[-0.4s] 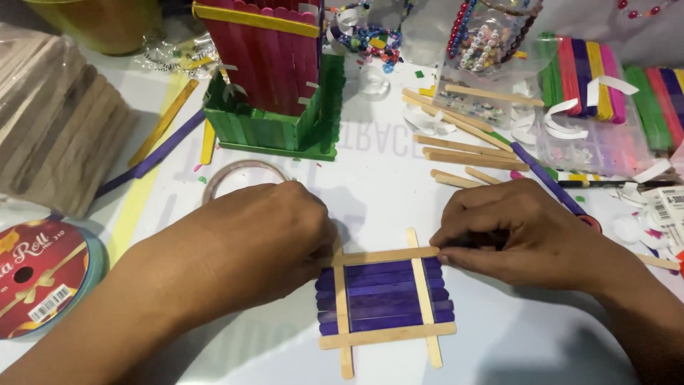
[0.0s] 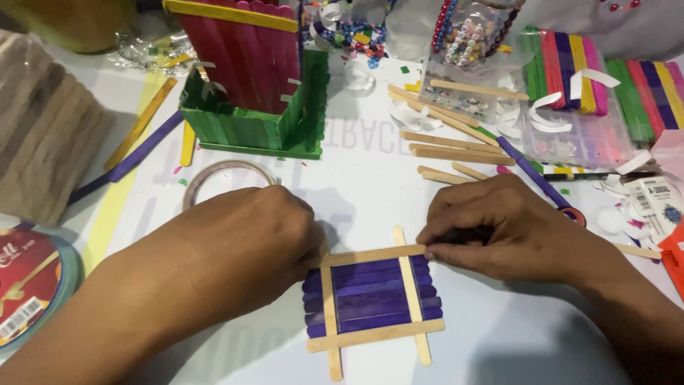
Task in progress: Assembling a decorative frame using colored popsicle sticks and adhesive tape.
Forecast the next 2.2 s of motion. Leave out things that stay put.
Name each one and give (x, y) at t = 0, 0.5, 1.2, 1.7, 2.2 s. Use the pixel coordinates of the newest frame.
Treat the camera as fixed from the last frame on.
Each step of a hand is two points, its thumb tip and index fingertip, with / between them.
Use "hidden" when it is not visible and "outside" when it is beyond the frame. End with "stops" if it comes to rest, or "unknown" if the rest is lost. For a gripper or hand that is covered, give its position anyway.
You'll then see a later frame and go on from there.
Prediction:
left hand: (292, 253)/(263, 274) (293, 250)/(266, 276) (292, 255)/(270, 277) (297, 254)/(276, 271) (223, 82)/(244, 68)
right hand: (424, 253)/(416, 246) (427, 251)/(415, 246) (429, 255)/(419, 244) (439, 243)/(423, 236) (477, 176)/(471, 161)

